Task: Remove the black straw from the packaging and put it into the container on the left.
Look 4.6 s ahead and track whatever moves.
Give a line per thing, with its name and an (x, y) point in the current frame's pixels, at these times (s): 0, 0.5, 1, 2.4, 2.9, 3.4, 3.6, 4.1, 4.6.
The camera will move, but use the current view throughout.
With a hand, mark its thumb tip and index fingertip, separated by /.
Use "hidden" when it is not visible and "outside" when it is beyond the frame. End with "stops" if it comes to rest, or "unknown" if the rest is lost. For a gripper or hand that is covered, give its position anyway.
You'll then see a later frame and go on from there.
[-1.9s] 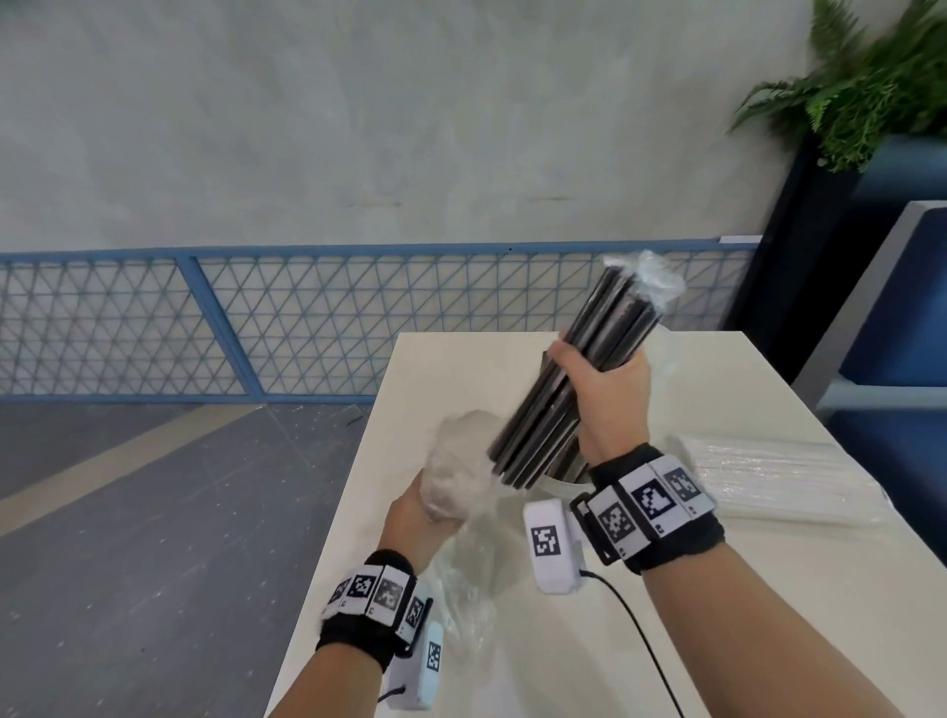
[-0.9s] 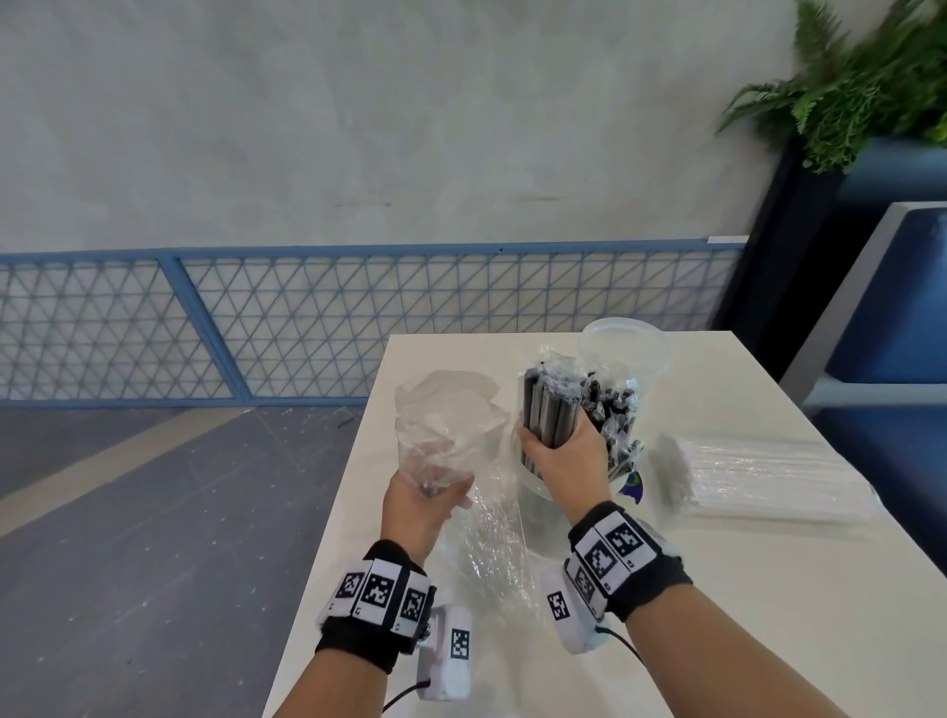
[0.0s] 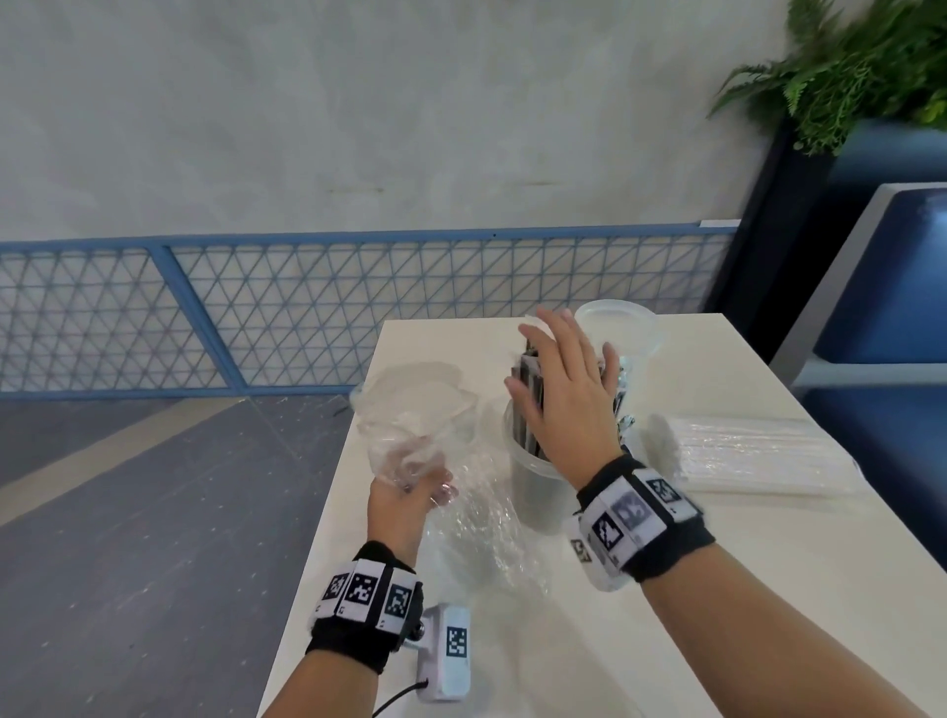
bundle of black wrapped straws: (536, 407) (536, 407) (536, 407) (536, 407) (536, 407) (536, 407) (555, 410) (555, 375) (558, 376)
empty clear plastic bag: (441, 471) (424, 511) (474, 573) (465, 610) (471, 618) (483, 603) stops
left hand: (441, 462)/(434, 441) (406, 502)/(420, 509) (426, 549)/(379, 518) (460, 683)/(432, 564) (437, 698)/(398, 559) (541, 476)/(491, 370) (556, 468)/(534, 384) (574, 411)/(543, 336) (588, 395)/(550, 284)
right hand: (516, 373)/(523, 340) (568, 542)/(578, 514) (556, 559)/(547, 533) (500, 670)/(513, 566) (558, 717)/(527, 569) (578, 480)/(621, 437) (565, 451)/(626, 365) (563, 385)/(592, 333) (574, 362)/(609, 298)

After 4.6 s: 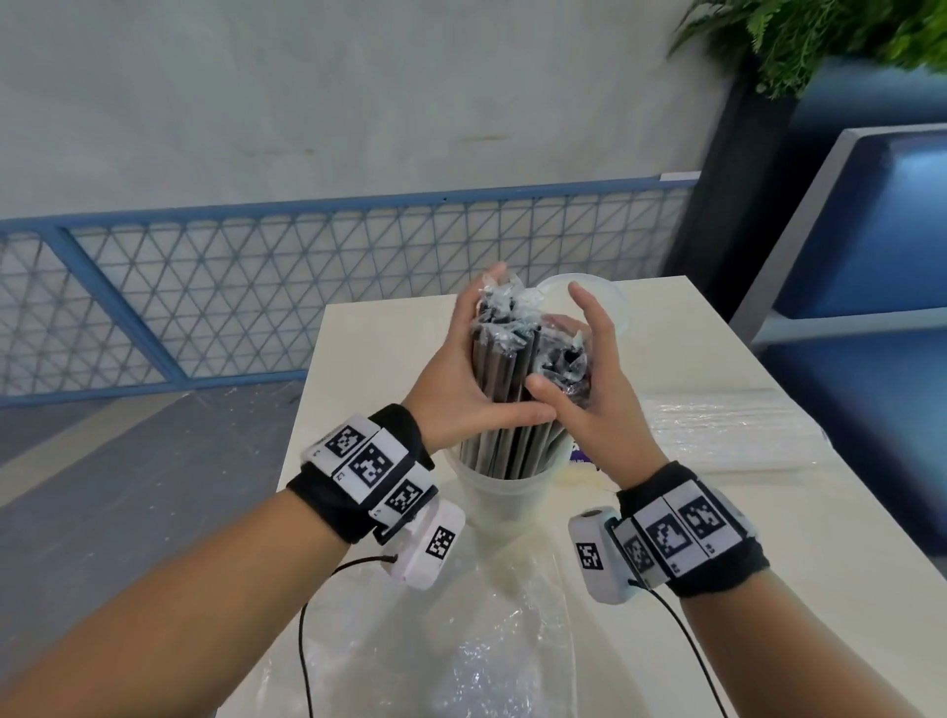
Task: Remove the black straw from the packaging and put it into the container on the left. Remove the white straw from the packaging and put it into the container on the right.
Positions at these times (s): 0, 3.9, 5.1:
bundle of black wrapped straws: (515, 385) (509, 428) (509, 428)
plastic pack of white straws: (728, 431) (728, 431) (769, 474)

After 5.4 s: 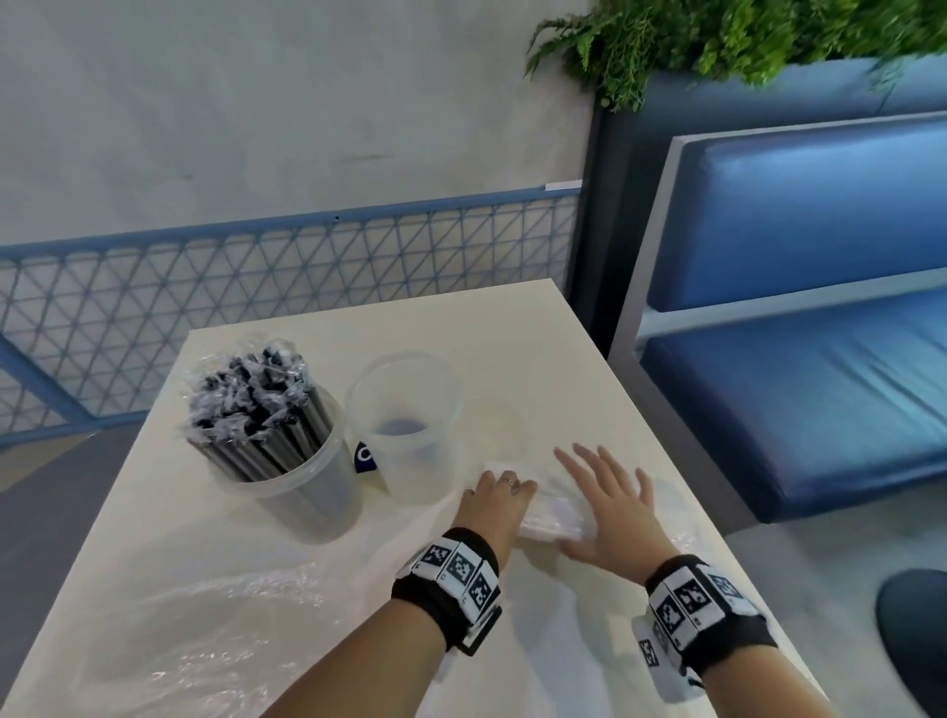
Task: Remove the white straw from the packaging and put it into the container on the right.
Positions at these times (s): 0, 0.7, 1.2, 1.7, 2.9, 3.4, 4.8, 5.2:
plastic pack of white straws: (577, 508) (544, 501) (525, 417) (514, 476) (407, 607) (426, 633) (310, 566) (303, 553)
left hand: (494, 523)/(529, 480) (543, 515)/(522, 461) (520, 443)/(482, 388) (380, 483)/(304, 432) (416, 581)/(384, 542) (435, 614)/(408, 566) (305, 610)/(298, 528) (302, 599)/(290, 530)
right hand: (553, 543)/(557, 450) (554, 488)/(558, 459) (613, 515)/(588, 471) (613, 492)/(589, 449) (456, 470)/(446, 495) (415, 493)/(387, 497) (266, 554)/(304, 470) (295, 498)/(302, 449)

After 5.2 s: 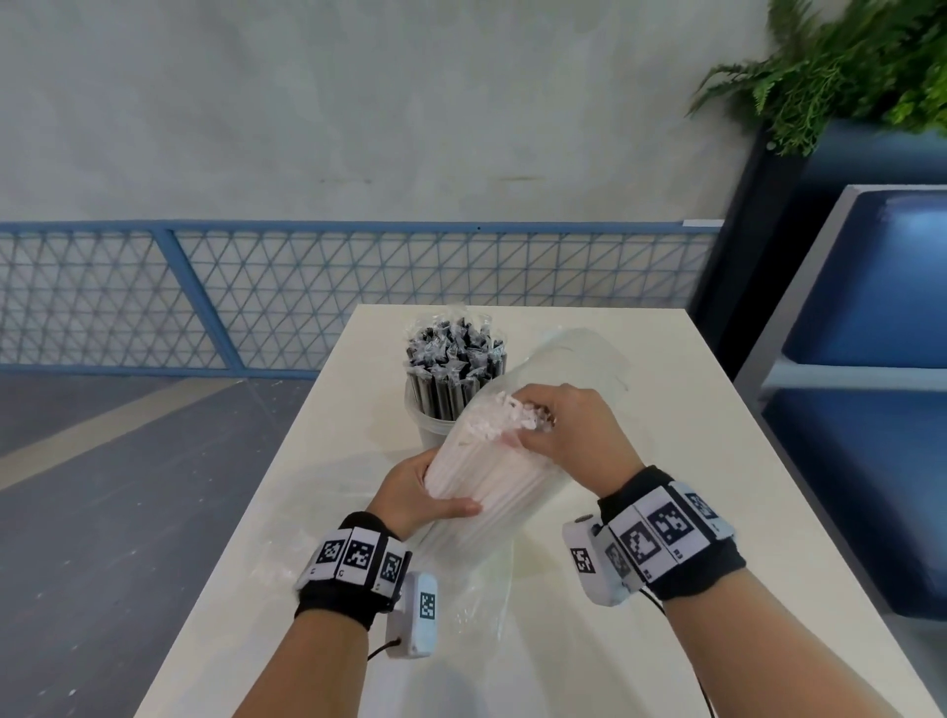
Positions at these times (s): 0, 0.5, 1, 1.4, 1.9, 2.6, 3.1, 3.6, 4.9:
plastic pack of white straws: (485, 481) (486, 487) (484, 484) (478, 484) (465, 483) (482, 470) (486, 469) (481, 470) (477, 475)
bunch of white wrapped straws: hidden hidden (516, 403) (503, 398) (470, 368) (518, 336) (527, 329) (530, 301) (666, 243)
left hand: (486, 515)/(471, 463) (503, 503)/(477, 444) (491, 477)/(473, 421) (486, 476)/(470, 423) (478, 471)/(465, 419) (492, 439)/(483, 399) (492, 437)/(480, 402) (484, 437)/(474, 405) (463, 422)/(452, 404)
right hand: (498, 431)/(502, 397) (508, 405)/(517, 373) (508, 365)/(505, 357) (480, 388)/(513, 372) (492, 334)/(515, 324) (526, 309)/(530, 308) (498, 324)/(510, 323) (474, 353)/(514, 322) (602, 267)/(613, 266)

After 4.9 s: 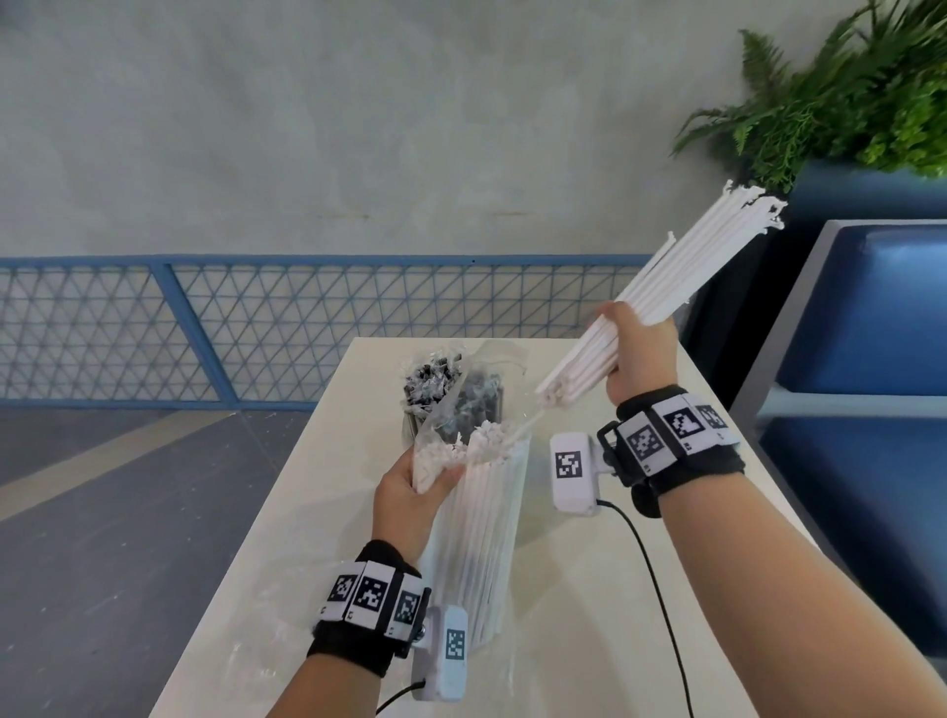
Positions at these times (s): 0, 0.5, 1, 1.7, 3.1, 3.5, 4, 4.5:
bunch of white wrapped straws: (661, 293) (707, 285) (596, 343) (569, 412) stops
left hand: (462, 463)/(451, 444) (464, 456)/(454, 443) (471, 454)/(463, 438) (469, 462)/(461, 434) (462, 486)/(448, 449) (491, 505)/(456, 438) (494, 497)/(463, 441) (485, 496)/(464, 444)
right hand: (598, 306)/(608, 305) (647, 300)/(665, 302) (553, 374)/(569, 362) (514, 399)/(542, 376) (502, 475)/(505, 442) (498, 486)/(507, 484) (497, 445)/(496, 412) (498, 444)/(498, 419)

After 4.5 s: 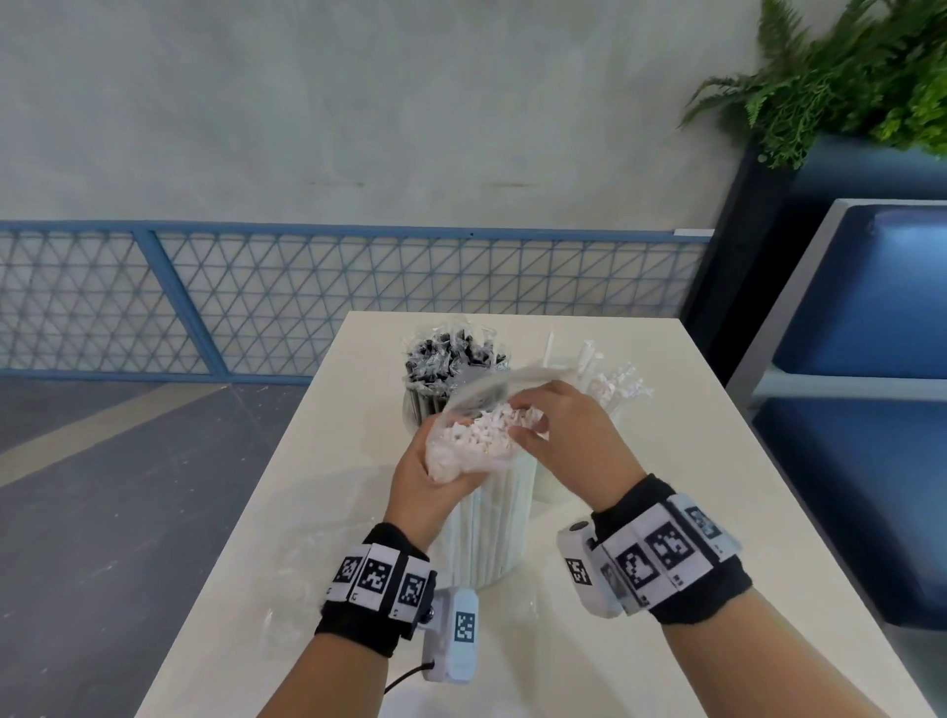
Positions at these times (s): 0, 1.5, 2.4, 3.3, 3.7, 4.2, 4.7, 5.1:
bunch of white wrapped straws: hidden hidden (530, 427) (571, 362) (578, 351) (676, 299) (595, 364) (578, 396)
left hand: (491, 475)/(470, 422) (503, 498)/(473, 414) (500, 489)/(464, 413) (495, 476)/(471, 415) (492, 474)/(466, 414) (474, 462)/(446, 420) (482, 465)/(456, 423) (483, 462)/(456, 422)
right hand: (506, 423)/(505, 397) (479, 456)/(498, 427) (509, 383)/(518, 376) (537, 349)/(548, 343) (534, 357)/(546, 356) (625, 296)/(643, 296) (571, 342)/(596, 324) (564, 356)/(558, 335)

